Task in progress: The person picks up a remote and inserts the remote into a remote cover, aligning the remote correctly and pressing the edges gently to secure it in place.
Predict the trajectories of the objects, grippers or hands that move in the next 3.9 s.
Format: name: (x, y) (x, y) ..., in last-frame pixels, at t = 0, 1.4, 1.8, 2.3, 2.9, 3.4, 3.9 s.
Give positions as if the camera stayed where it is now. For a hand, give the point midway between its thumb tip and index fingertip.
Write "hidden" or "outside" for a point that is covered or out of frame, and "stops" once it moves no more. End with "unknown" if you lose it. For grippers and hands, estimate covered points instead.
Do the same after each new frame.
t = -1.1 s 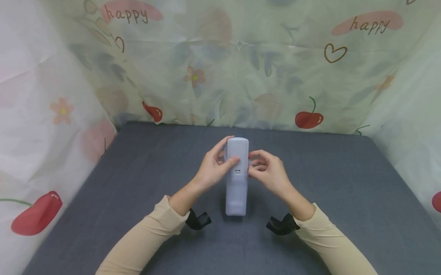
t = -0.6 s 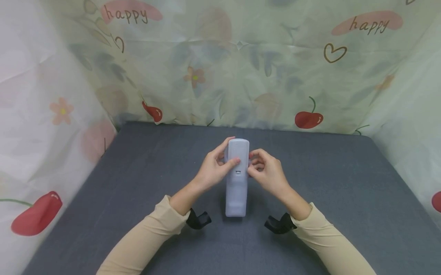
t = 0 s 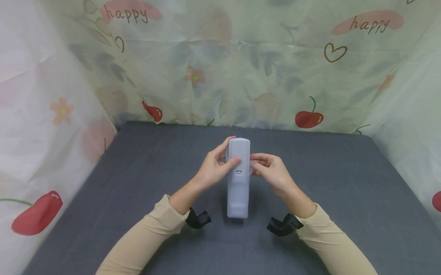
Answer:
left hand: (237, 147) (240, 150) (242, 152) (246, 152) (247, 149) (246, 149) (244, 142)
right hand: (250, 160) (251, 159) (254, 155) (260, 147) (260, 142) (260, 145) (256, 139)

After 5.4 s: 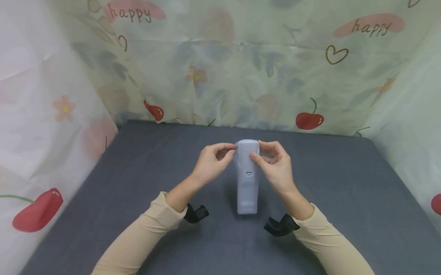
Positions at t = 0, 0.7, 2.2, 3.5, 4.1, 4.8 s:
white remote control: (248, 176) (247, 182) (243, 184) (241, 177) (241, 176) (239, 181)
translucent silicone remote cover: (248, 178) (247, 184) (243, 184) (242, 177) (241, 176) (239, 181)
left hand: (234, 149) (238, 160) (230, 148) (238, 148) (241, 152) (242, 157)
right hand: (254, 150) (249, 156) (247, 160) (248, 148) (252, 147) (254, 150)

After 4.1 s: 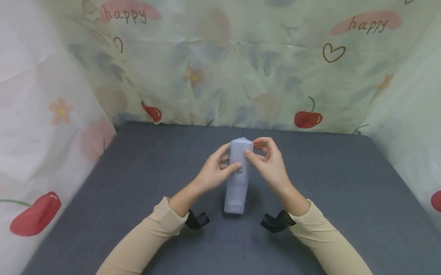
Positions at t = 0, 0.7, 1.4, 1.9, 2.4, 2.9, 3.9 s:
right hand: (249, 147) (251, 150) (249, 150) (248, 151) (245, 148) (244, 151) (243, 158)

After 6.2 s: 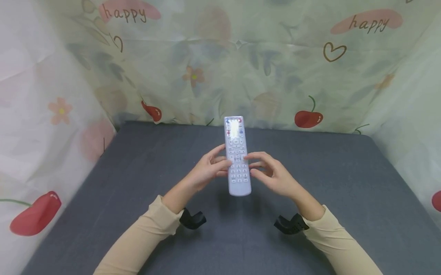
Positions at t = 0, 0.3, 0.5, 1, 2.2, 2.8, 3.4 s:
left hand: (229, 152) (233, 154) (234, 155) (233, 156) (234, 164) (233, 170) (234, 170)
right hand: (247, 164) (248, 155) (248, 155) (246, 158) (247, 158) (245, 160) (244, 161)

